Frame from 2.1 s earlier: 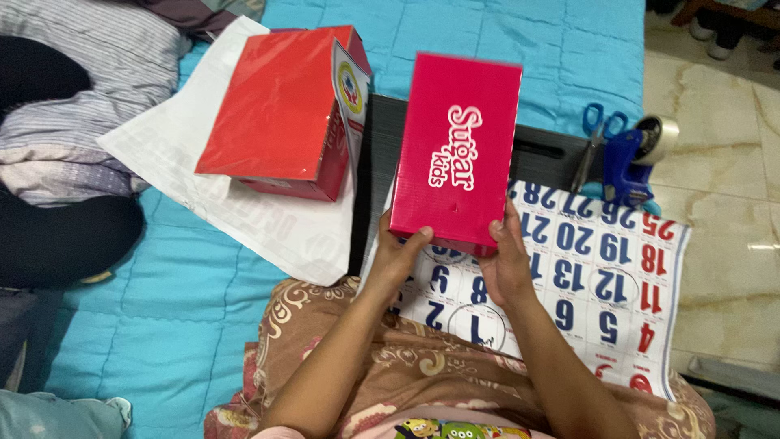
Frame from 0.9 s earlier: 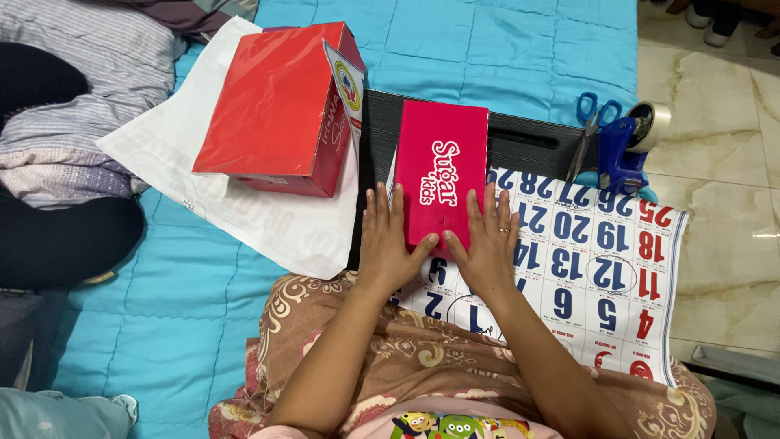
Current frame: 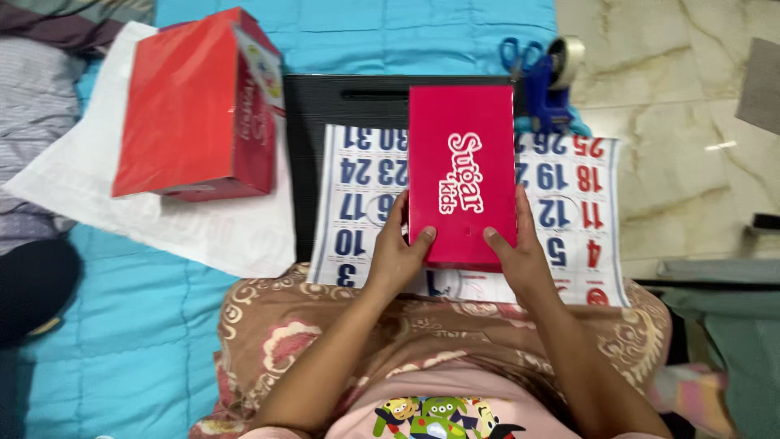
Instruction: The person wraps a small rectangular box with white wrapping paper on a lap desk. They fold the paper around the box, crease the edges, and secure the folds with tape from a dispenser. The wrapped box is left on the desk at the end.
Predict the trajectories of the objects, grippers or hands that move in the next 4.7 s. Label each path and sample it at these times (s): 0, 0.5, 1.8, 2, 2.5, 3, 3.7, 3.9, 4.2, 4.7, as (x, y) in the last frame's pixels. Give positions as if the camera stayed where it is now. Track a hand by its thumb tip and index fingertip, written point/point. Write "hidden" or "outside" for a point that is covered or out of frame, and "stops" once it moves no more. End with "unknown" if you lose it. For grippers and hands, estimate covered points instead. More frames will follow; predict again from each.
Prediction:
pink Sugar Kids box: (461, 174) (472, 191) (424, 174) (429, 177) (430, 176) (400, 158) (412, 157) (407, 152) (409, 150) (412, 142)
calendar sheet wrapping paper: (475, 232) (475, 232) (479, 196) (489, 193) (500, 188) (431, 187) (442, 178) (449, 176) (457, 171) (463, 158)
blue tape dispenser: (552, 85) (552, 85) (552, 85) (552, 85) (552, 85) (552, 85) (552, 85) (552, 85) (556, 81) (533, 138)
left hand: (433, 230)/(404, 191) (413, 203)/(417, 193) (400, 189)/(372, 157) (402, 190)/(377, 163) (403, 188)/(378, 160) (422, 184)/(399, 150) (436, 202)/(404, 151) (429, 207)/(399, 158) (429, 205)/(406, 159) (432, 207)/(433, 175)
right hand: (486, 230)/(520, 186) (501, 233)/(525, 201) (553, 175)/(581, 162) (559, 170)/(568, 164) (553, 151)/(545, 150) (422, 168)/(423, 166) (451, 183)/(447, 155) (502, 142)/(524, 113) (521, 116)/(586, 85) (509, 182)/(549, 167)

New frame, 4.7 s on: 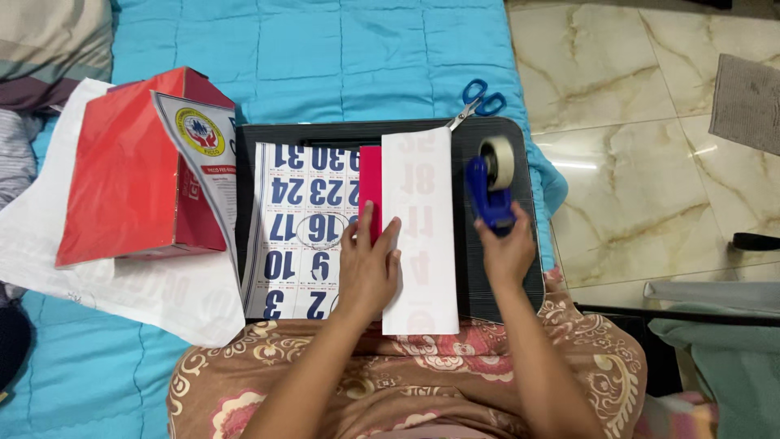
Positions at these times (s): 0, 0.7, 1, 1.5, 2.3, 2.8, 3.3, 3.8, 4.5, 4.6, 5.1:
blue tape dispenser: (491, 183) (484, 208) (485, 209) (485, 210) (486, 207) stops
left hand: (395, 254)/(395, 222) (409, 256)/(400, 225) (408, 254)/(400, 222) (406, 253)/(399, 223) (403, 253)/(387, 214) (399, 253)/(403, 223) (403, 255)/(408, 228) (404, 254)/(410, 229) stops
right hand: (477, 221)/(516, 204) (497, 220)/(497, 224) (502, 224)/(499, 232) (499, 242)/(495, 245) (489, 242)/(495, 248) (502, 249)/(513, 252) (411, 260)/(432, 228) (406, 176)/(433, 146) (411, 264)/(431, 237) (409, 227)/(429, 204) (415, 233)/(435, 206)

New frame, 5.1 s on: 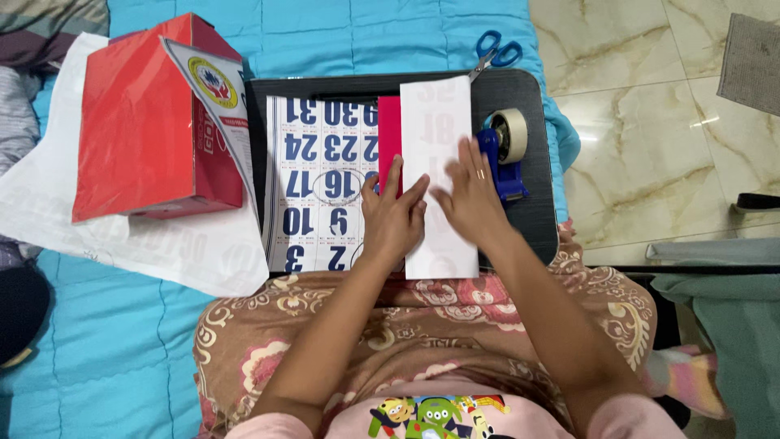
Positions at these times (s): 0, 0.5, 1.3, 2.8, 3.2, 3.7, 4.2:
calendar sheet wrapping paper: (418, 173) (419, 171) (422, 173) (420, 170) (420, 173) (428, 179) (430, 183)
right hand: (430, 189)/(449, 162) (440, 251)/(459, 222) (438, 216)/(452, 191) (446, 252)/(463, 219) (438, 148)/(452, 119) (422, 127)/(423, 130) (412, 126)/(413, 123)

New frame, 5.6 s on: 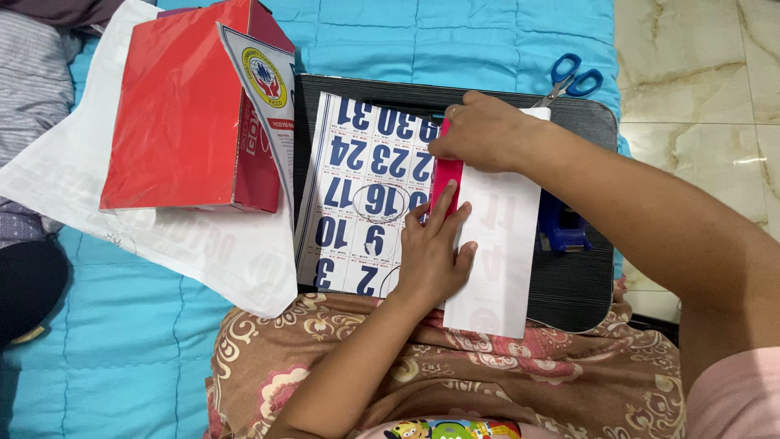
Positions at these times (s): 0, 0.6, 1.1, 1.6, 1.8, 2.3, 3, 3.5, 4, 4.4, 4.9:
pink Sugar Kids box: (447, 174) (450, 165) (449, 166) (447, 172) (443, 170) (436, 193) (436, 189) (437, 198) (442, 197) (449, 189) (447, 203)
calendar sheet wrapping paper: (481, 217) (481, 218) (481, 220) (473, 212) (469, 210) (462, 205) (463, 202) (464, 203) (469, 202) (476, 197) (477, 198)
blue tape dispenser: (562, 222) (562, 222) (562, 222) (562, 222) (562, 222) (582, 205) (571, 201) (567, 198) (574, 193) stops
left hand: (471, 249)/(466, 207) (470, 250)/(466, 208) (468, 249)/(464, 208) (464, 242)/(461, 203) (460, 240)/(457, 201) (447, 243)/(413, 183) (443, 247)/(413, 181) (443, 254)/(414, 182) (448, 251)/(421, 180) (470, 252)/(455, 209) (452, 233)/(441, 206)
right hand: (457, 157)/(457, 162) (462, 134)/(452, 102) (463, 169)/(454, 110) (497, 135)/(507, 91) (594, 191)/(611, 184) (561, 213)/(555, 222) (550, 240)/(545, 243) (552, 239)/(561, 243) (573, 247)/(572, 243) (484, 248)/(471, 228) (466, 223)/(468, 218)

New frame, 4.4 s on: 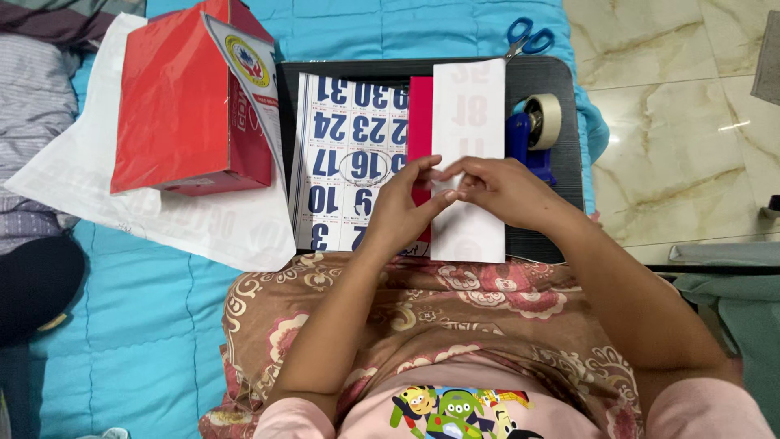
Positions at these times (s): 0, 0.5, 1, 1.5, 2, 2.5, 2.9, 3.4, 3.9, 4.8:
pink Sugar Kids box: (420, 140) (421, 153) (421, 153) (422, 153) (421, 153) (415, 135) (411, 133) (411, 133) (412, 133) (431, 163)
calendar sheet wrapping paper: (448, 149) (451, 153) (453, 145) (453, 146) (447, 166) (443, 145) (442, 144) (443, 143) (443, 143) (408, 172)
left hand: (449, 200)/(432, 165) (431, 185)/(419, 162) (408, 183)/(398, 158) (438, 211)/(395, 149) (437, 213)/(403, 148) (477, 197)/(468, 154) (477, 209)/(460, 157) (477, 205)/(461, 155) (474, 201)/(461, 153) (317, 156)/(313, 160)
right hand: (460, 194)/(448, 178) (444, 177)/(445, 173) (439, 195)/(433, 178) (435, 199)/(430, 178) (455, 150)/(449, 121) (490, 192)/(498, 168) (485, 125)/(493, 97) (481, 140)/(487, 110) (481, 233)/(486, 203) (438, 241)/(442, 197)

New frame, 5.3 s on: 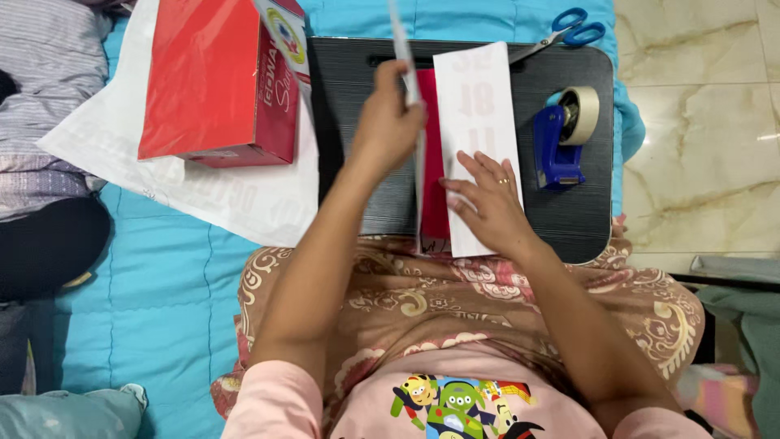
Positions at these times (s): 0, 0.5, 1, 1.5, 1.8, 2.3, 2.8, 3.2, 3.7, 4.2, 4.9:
calendar sheet wrapping paper: (461, 146) (466, 138) (459, 148) (456, 149) (451, 162) (442, 166) stops
left hand: (419, 104)/(401, 67) (471, 115)/(459, 65) (440, 91)/(435, 56) (438, 86)/(423, 68) (391, 128)/(376, 106) (378, 184)/(337, 172) (367, 193)/(338, 179) (368, 185)/(314, 155) (349, 170)/(350, 183) (354, 183)/(326, 177) (346, 189)/(339, 194)
right hand: (451, 202)/(448, 182) (474, 174)/(469, 153) (475, 190)/(492, 153) (492, 200)/(505, 205) (504, 177)/(514, 170) (505, 153)/(528, 129) (514, 152)/(569, 115) (539, 165)/(551, 153) (538, 165)/(549, 179) (544, 157)/(567, 142) (547, 134)/(551, 138)

